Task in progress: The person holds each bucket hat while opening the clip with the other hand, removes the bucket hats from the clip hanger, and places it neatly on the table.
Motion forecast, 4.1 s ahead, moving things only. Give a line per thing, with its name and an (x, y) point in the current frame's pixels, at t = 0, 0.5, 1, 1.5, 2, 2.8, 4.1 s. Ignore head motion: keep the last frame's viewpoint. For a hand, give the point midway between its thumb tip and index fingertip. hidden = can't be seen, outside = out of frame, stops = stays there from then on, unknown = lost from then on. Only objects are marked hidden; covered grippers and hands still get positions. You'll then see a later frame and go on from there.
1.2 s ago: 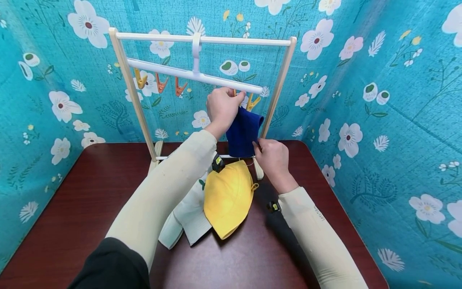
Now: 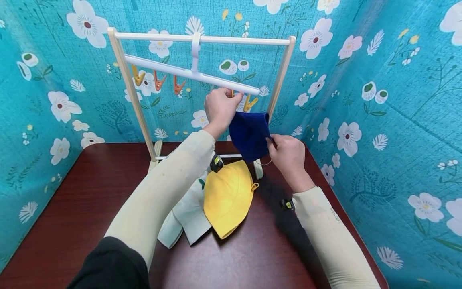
blue bucket hat: (250, 136) (258, 135) (267, 135) (269, 136) (271, 136) (274, 136) (278, 140)
left hand: (243, 97) (243, 97) (244, 98) (245, 97) (242, 96) (232, 104) (205, 139)
right hand: (272, 138) (283, 137) (292, 139) (296, 142) (298, 144) (303, 145) (308, 150)

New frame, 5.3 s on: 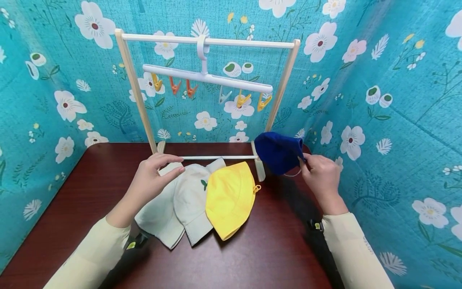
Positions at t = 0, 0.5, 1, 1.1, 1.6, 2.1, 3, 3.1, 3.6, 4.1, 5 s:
blue bucket hat: (278, 152) (275, 157) (268, 164) (266, 165) (264, 172) (262, 181) (259, 190) stops
left hand: (187, 165) (182, 170) (179, 172) (179, 172) (180, 176) stops
right hand: (305, 156) (300, 162) (293, 172) (292, 174) (289, 181) (285, 188) (278, 199) (278, 201) (279, 205) (277, 207) (276, 211)

